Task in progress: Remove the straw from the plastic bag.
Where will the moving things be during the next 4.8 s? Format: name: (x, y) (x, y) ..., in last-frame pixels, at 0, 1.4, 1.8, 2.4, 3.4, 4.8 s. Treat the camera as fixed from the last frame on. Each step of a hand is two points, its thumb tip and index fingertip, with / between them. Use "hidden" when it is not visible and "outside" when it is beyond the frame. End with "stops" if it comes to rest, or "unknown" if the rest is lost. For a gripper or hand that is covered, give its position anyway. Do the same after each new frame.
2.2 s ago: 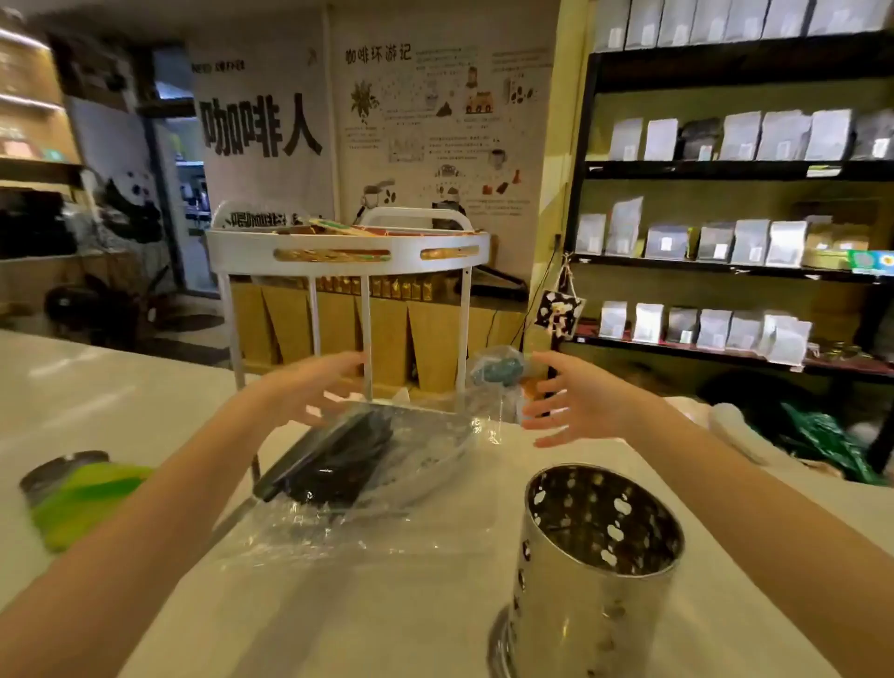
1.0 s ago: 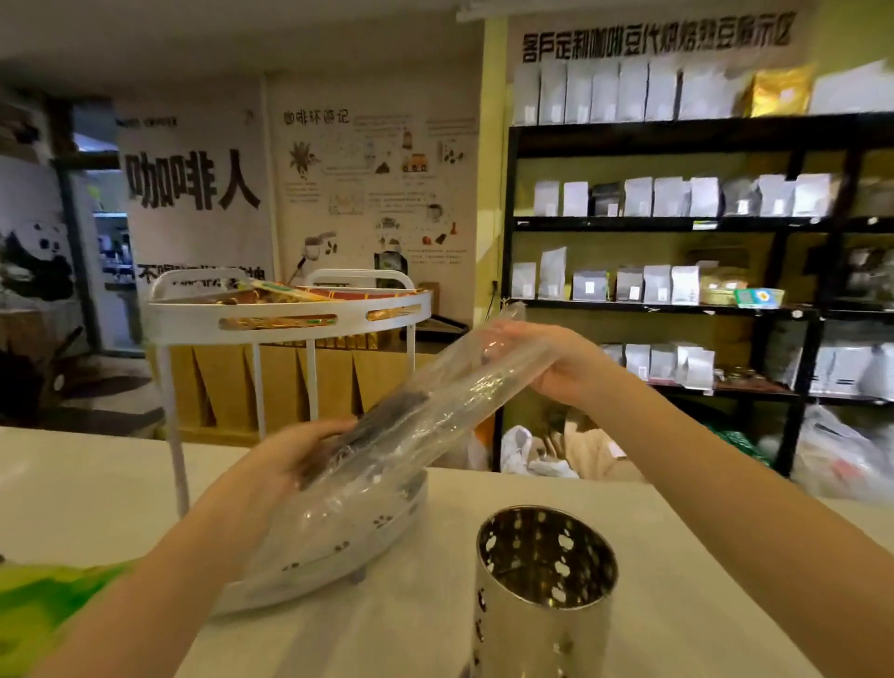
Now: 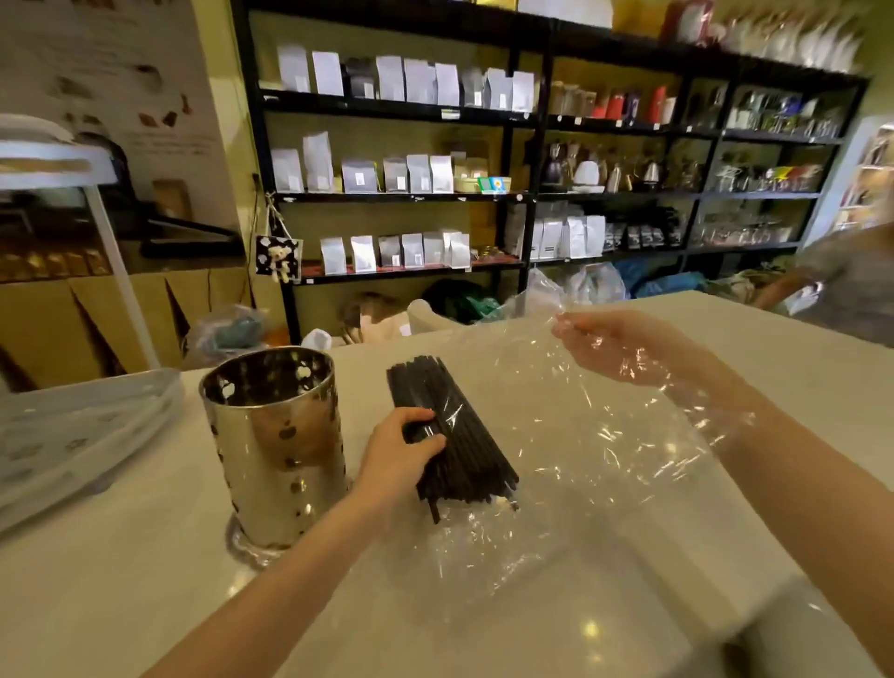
clear plastic bag: (545, 440) (532, 491) (537, 493) (546, 502) (553, 523) (549, 532)
bundle of black straws: (453, 431) (459, 468) (461, 470) (473, 466) (468, 467) (481, 467)
left hand: (442, 433)/(437, 410) (457, 513)/(465, 461) (459, 509)/(466, 463) (473, 487)/(464, 464) (575, 507)/(576, 472) (440, 460)/(432, 451)
right hand: (568, 326)/(552, 321) (476, 578)/(456, 571) (495, 563)/(492, 569) outside/(548, 653) (699, 559)/(665, 560) (547, 431)/(557, 431)

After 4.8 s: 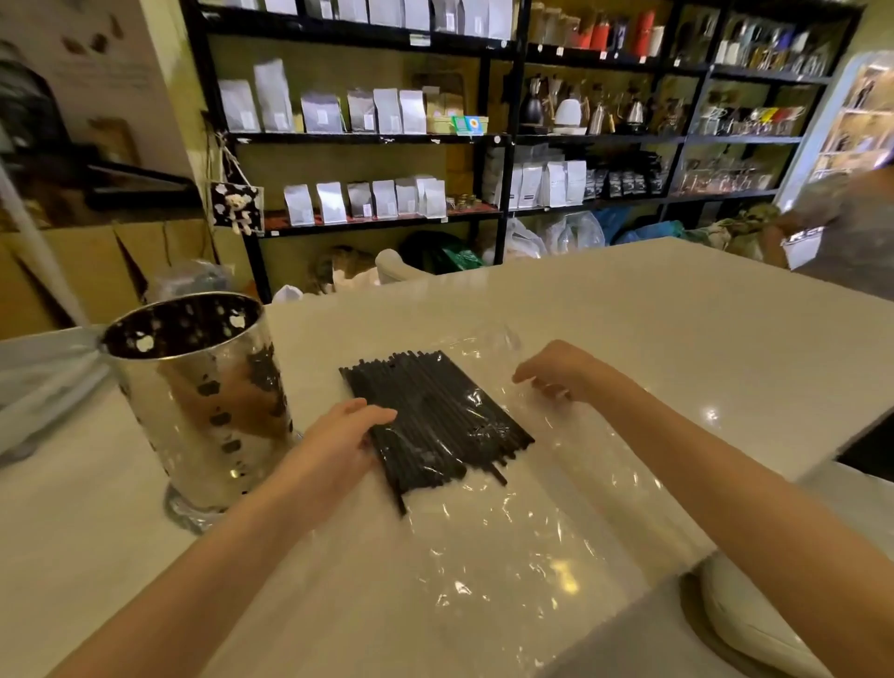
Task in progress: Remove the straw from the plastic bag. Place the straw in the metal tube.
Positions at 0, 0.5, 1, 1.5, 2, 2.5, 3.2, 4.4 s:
clear plastic bag: (510, 482) (501, 395) (425, 224) (290, 154) (303, 156) (266, 127) (217, 99) (205, 123)
bundle of black straws: (436, 419) (436, 387) (370, 270) (159, 184) (155, 121) (170, 74) (108, 50) (150, 207)
left hand: (396, 414)/(390, 405) (385, 364)/(420, 390) (339, 226)/(392, 241) (158, 155)/(171, 169) (173, 117)/(162, 128) (203, 86)/(176, 97) (153, 90)/(89, 39) (148, 134)/(75, 76)
right hand: (513, 381)/(523, 381) (429, 253)/(436, 261) outside outside (313, 2)/(312, 20) outside outside (242, 132)/(210, 125)

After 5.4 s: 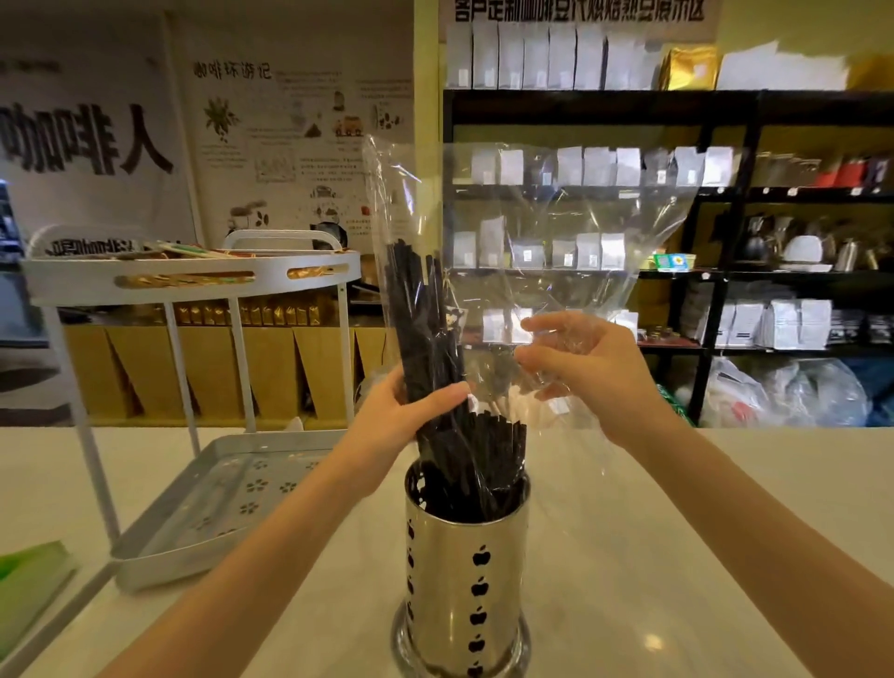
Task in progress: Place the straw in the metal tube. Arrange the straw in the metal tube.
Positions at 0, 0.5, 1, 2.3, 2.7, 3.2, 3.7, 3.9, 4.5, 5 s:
clear plastic bag: (510, 301) (551, 283) (575, 249) (827, 596) outside (644, 622) stops
bundle of black straws: (450, 412) (470, 451) (466, 469) stops
single black straw: hidden hidden hidden hidden hidden hidden hidden hidden (507, 431) (468, 329)
left hand: (470, 394)/(465, 369) (491, 386)/(487, 339) (474, 347)/(482, 321) (642, 556)/(619, 437) (606, 670)/(597, 595) (640, 616)/(616, 544) (467, 419)/(462, 366) (469, 444)/(454, 388) (473, 427)/(472, 392) (382, 365)/(389, 345)
right hand: (516, 351)/(518, 322) (539, 346)/(544, 318) (551, 328)/(554, 297) (803, 453)/(816, 474) (771, 575)/(774, 549) (679, 518)/(666, 495) (495, 413)/(494, 397) (493, 422)/(490, 407) (488, 366)/(484, 367) (584, 282)/(576, 273)

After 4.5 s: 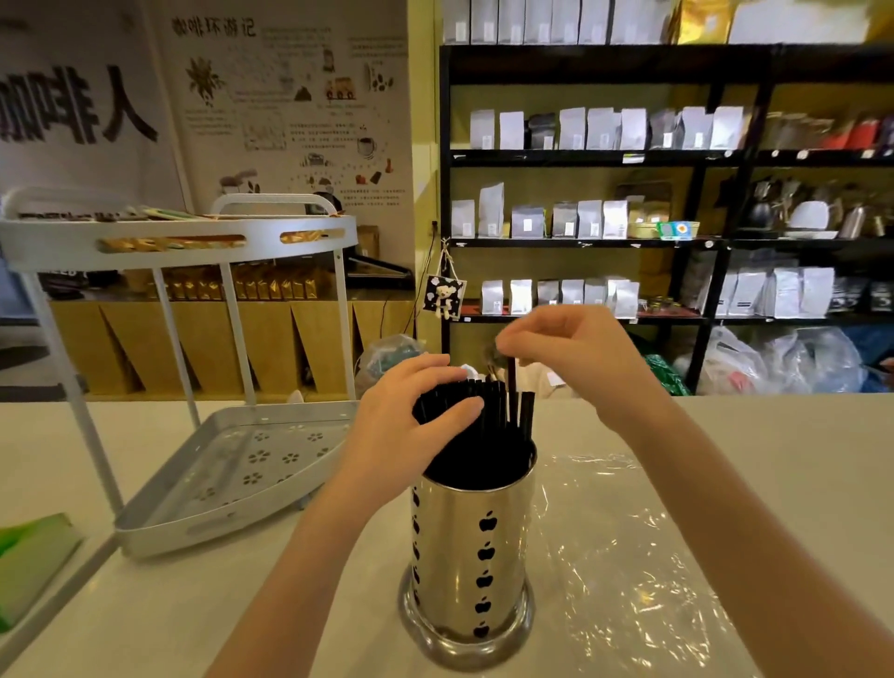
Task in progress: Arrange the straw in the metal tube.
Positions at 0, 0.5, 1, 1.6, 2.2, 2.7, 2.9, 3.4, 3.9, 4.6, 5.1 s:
single black straw: (513, 398) (473, 291) (414, 384) hidden hidden hidden hidden hidden hidden hidden hidden
single black straw: hidden hidden hidden hidden (530, 269) (389, 345) (386, 379) hidden hidden hidden hidden
single black straw: hidden hidden hidden hidden hidden hidden hidden hidden (536, 335) (413, 335) (460, 397)
left hand: (477, 395)/(476, 360) (383, 330)/(390, 308) (416, 355)/(408, 298) (449, 410)/(450, 370) (475, 385)/(475, 327) (298, 311)/(287, 277) (344, 322)/(332, 271) (458, 397)/(464, 355) (472, 402)/(457, 330) (329, 310)/(317, 269) (464, 366)/(459, 319)
right hand: (492, 332)/(489, 333) (598, 238)/(588, 230) (496, 353)/(481, 345) (469, 370)/(461, 369) (607, 123)/(597, 107) (517, 384)/(505, 378) (504, 362)/(491, 357) (485, 376)/(480, 380) (570, 214)/(567, 193) (538, 382)/(530, 369) (531, 395)/(527, 373)

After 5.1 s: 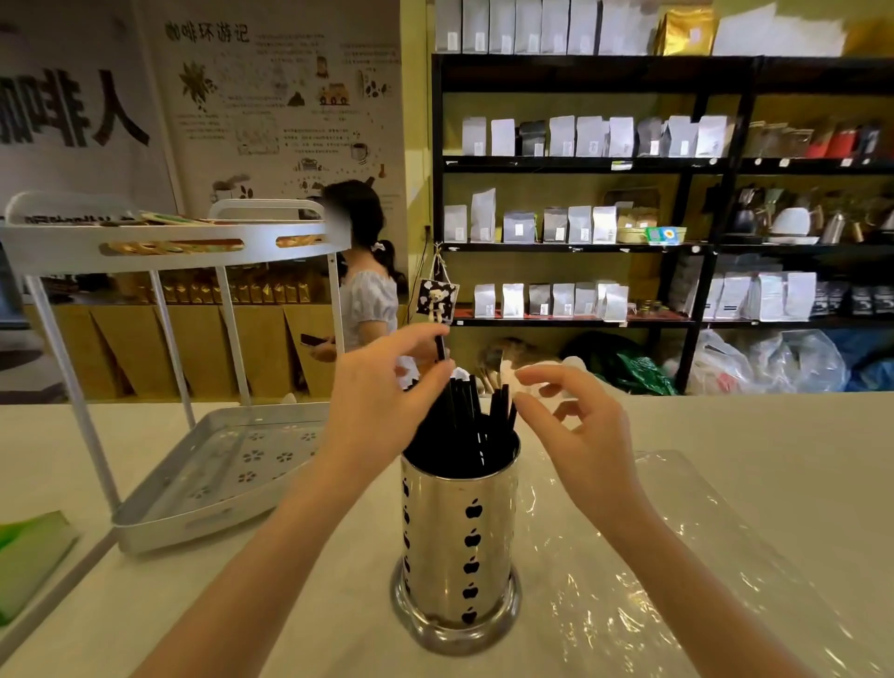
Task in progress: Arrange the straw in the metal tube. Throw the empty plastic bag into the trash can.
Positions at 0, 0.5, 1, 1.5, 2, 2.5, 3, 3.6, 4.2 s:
clear plastic bag: (657, 566) (657, 566) (657, 566) outside outside outside hidden hidden hidden
left hand: (452, 362)/(448, 318) (485, 401)/(471, 335) (591, 556)/(567, 517) (591, 563)/(574, 496) (623, 471)/(600, 438) (704, 438)/(698, 418) (804, 549)/(646, 445) unknown
right hand: (516, 390)/(512, 369) (496, 404)/(490, 364) (736, 520)/(736, 504) (751, 561)/(773, 542) (866, 484)/(843, 466) (820, 492)/(798, 444) outside unknown

